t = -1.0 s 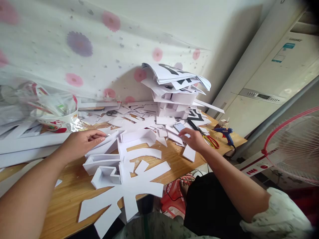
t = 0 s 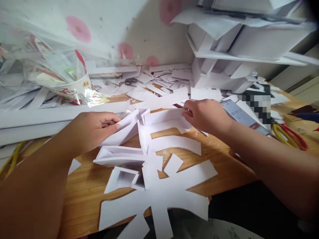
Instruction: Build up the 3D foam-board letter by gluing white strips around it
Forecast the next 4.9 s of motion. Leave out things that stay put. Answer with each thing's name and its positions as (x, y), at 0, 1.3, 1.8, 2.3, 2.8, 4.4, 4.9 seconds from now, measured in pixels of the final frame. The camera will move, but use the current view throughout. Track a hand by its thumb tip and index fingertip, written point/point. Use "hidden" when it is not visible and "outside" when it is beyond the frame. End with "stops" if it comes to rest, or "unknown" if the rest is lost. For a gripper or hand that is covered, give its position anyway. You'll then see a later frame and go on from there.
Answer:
white 3D foam-board letter: (152, 163) (154, 159) (168, 162) (157, 169) (159, 158) (169, 156) (169, 156)
right hand: (187, 113)/(188, 113) (183, 125)/(182, 127) (213, 128)/(211, 135) (214, 159)/(196, 143) (205, 168)/(206, 176) unknown

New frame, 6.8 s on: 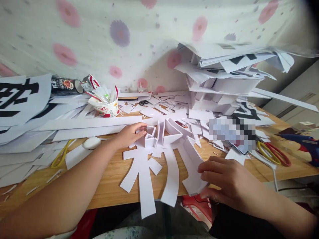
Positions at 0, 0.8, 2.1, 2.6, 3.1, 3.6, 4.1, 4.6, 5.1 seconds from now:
white 3D foam-board letter: (162, 158) (162, 160) (169, 158) stops
long white foam strip: (87, 123) (87, 123) outside (157, 164) (184, 165) (189, 179) (176, 167) (185, 186) (194, 177)
left hand: (147, 132)/(149, 128) (138, 129)/(142, 128) unknown

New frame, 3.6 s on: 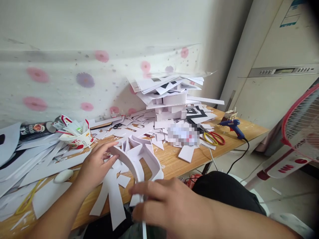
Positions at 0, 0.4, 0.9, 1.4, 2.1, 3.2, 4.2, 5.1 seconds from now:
long white foam strip: (139, 176) (129, 171) (142, 185) (149, 175) (148, 168) stops
left hand: (117, 154)/(118, 143) (125, 149)/(128, 140) (137, 162)/(142, 156) (140, 157)/(145, 152) (140, 154)/(148, 146) (139, 154)/(149, 147) (143, 158)/(149, 147) (142, 157)/(150, 148)
right hand: outside/(133, 219) outside/(117, 210) outside/(132, 221) (127, 223)/(144, 204) (143, 206)/(156, 191) (143, 194)/(154, 182) (143, 188)/(151, 184) (142, 186)/(146, 186)

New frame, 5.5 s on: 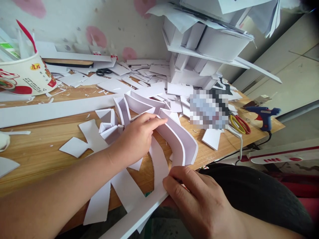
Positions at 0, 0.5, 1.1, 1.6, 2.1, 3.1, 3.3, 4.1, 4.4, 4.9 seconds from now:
long white foam strip: (179, 163) (178, 163) (178, 156) (177, 155) (178, 153) (177, 156) stops
left hand: (150, 128)/(166, 120) (150, 130)/(170, 124) (147, 130)/(169, 123) (151, 130)/(169, 124) (147, 129)/(169, 124) (147, 132)/(169, 125) stops
right hand: (168, 191)/(164, 186) (168, 191)/(161, 181) (168, 175)/(158, 172) (171, 174)/(158, 173) unknown

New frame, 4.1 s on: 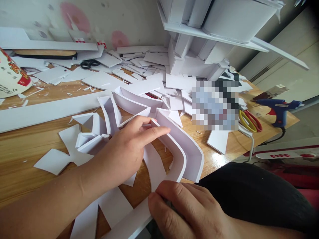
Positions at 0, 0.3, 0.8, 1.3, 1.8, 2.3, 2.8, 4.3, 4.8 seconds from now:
left hand: (139, 138)/(168, 130) (139, 140)/(167, 131) (140, 140)/(168, 132) (140, 141)/(168, 132) (139, 139)/(167, 130) (139, 140)/(167, 129) (138, 140)/(166, 128) (164, 163)/(175, 134) (157, 233)/(177, 139)

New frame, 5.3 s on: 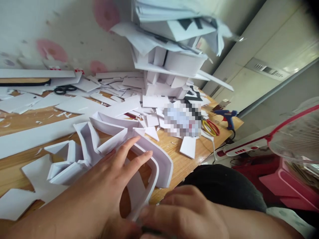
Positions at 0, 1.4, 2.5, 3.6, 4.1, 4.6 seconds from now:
long white foam strip: (151, 183) (148, 192) hidden hidden (150, 185) (146, 193)
scissors with red and yellow handles: (209, 127) (209, 127) (209, 127) (211, 124) (225, 122) hidden
left hand: (131, 206)/(148, 153) outside/(150, 155) unknown
right hand: outside/(142, 238) (142, 116)/(139, 119) (178, 159)/(170, 152) (212, 121)/(215, 123) (218, 120)/(218, 121) unknown

